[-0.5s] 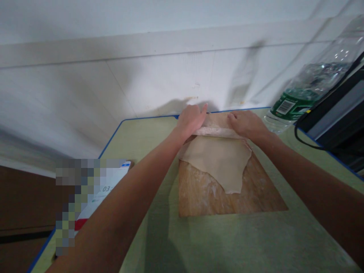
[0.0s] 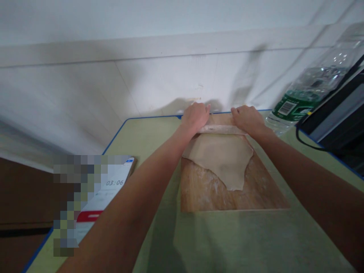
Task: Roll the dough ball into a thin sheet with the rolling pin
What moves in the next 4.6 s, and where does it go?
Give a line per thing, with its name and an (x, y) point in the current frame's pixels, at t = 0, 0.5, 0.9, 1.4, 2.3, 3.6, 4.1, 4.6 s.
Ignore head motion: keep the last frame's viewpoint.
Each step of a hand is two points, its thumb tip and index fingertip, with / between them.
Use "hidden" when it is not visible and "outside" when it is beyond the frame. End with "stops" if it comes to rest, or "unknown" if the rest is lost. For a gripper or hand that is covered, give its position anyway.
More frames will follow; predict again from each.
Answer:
wooden rolling pin: (218, 130) (223, 135) (225, 138) (222, 131) (217, 125) (216, 121) (217, 129) (222, 136)
left hand: (209, 106)/(202, 112) (212, 123)/(202, 132) (211, 129)/(200, 134) unknown

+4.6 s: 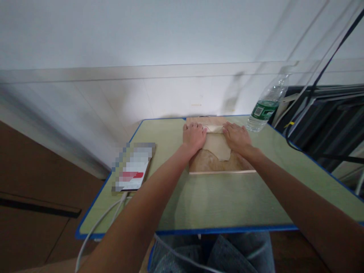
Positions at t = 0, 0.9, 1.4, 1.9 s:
wooden rolling pin: (216, 130) (213, 123) (214, 121) (215, 127)
left hand: (206, 128)/(201, 129) (206, 114)/(203, 115) (207, 114)/(202, 118) (207, 124)/(201, 127)
right hand: (224, 129)/(222, 126) (220, 117)/(221, 122) (220, 118)/(219, 120) (223, 124)/(225, 130)

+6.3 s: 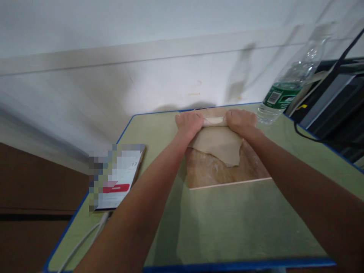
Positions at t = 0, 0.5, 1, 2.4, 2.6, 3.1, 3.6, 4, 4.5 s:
wooden rolling pin: (216, 121) (214, 117) (213, 115) (211, 112) (211, 112) (210, 112) (212, 113) (212, 118) (213, 117)
right hand: (230, 113)/(230, 118) (224, 106)/(225, 108) (221, 102)/(223, 105) (219, 96)/(221, 98) (219, 96)/(220, 98) (218, 97)/(220, 98) (220, 102)/(221, 106) (223, 111)/(224, 114) (223, 116)/(220, 109)

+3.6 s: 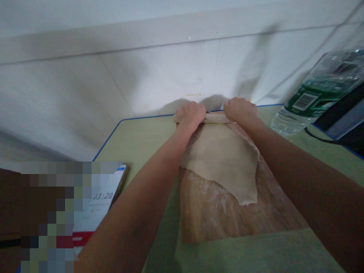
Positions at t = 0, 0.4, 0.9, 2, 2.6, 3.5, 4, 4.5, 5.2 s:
wooden rolling pin: (216, 118) (218, 126) (218, 125) (211, 112) (209, 112) (271, 107) (290, 127) (295, 127) (296, 128)
flattened dough sheet: (223, 157) (223, 157) (223, 157) (223, 157) (223, 157) (223, 157) (225, 153) (245, 152) (230, 182)
left hand: (199, 106)/(196, 110) (203, 120)/(196, 117) (206, 120)/(197, 112) (197, 101)/(194, 106) (204, 102)/(199, 107) unknown
right hand: (227, 105)/(228, 109) (232, 119)/(232, 120) (232, 124)/(227, 113) (220, 104)/(219, 107) (213, 107)/(216, 110) (278, 104)/(257, 122) (288, 124)/(283, 139) (295, 120)/(290, 131) (289, 124)/(287, 133)

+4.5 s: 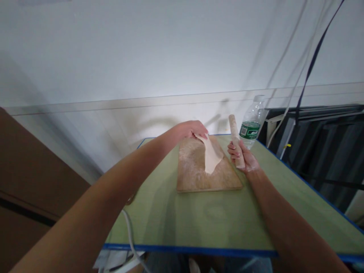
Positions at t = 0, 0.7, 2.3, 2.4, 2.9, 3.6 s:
wooden rolling pin: (236, 142) (236, 142) (203, 152) (205, 157) (207, 156) (208, 154)
flattened dough sheet: (211, 152) (201, 164) stops
left hand: (204, 138)/(209, 136) (185, 159)/(187, 153) (187, 133)/(186, 140) (196, 145)/(193, 150) (198, 147)/(197, 150) (199, 144)/(197, 148)
right hand: (237, 139)/(233, 144) (235, 141)/(232, 144) (209, 162)/(213, 160) (208, 162)/(213, 160) (206, 158)/(213, 155) unknown

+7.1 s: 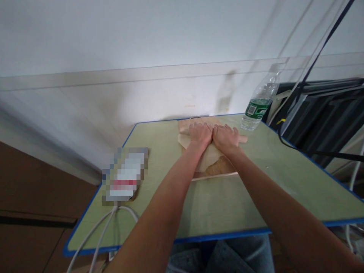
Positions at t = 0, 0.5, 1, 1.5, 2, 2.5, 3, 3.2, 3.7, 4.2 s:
wooden rolling pin: (213, 135) (213, 130) (213, 127) (214, 126) (213, 128) (211, 136) (210, 138) (210, 138) (212, 135) (215, 132)
right hand: (216, 128)/(214, 132) (216, 122)/(215, 126) (216, 116)/(214, 121) unknown

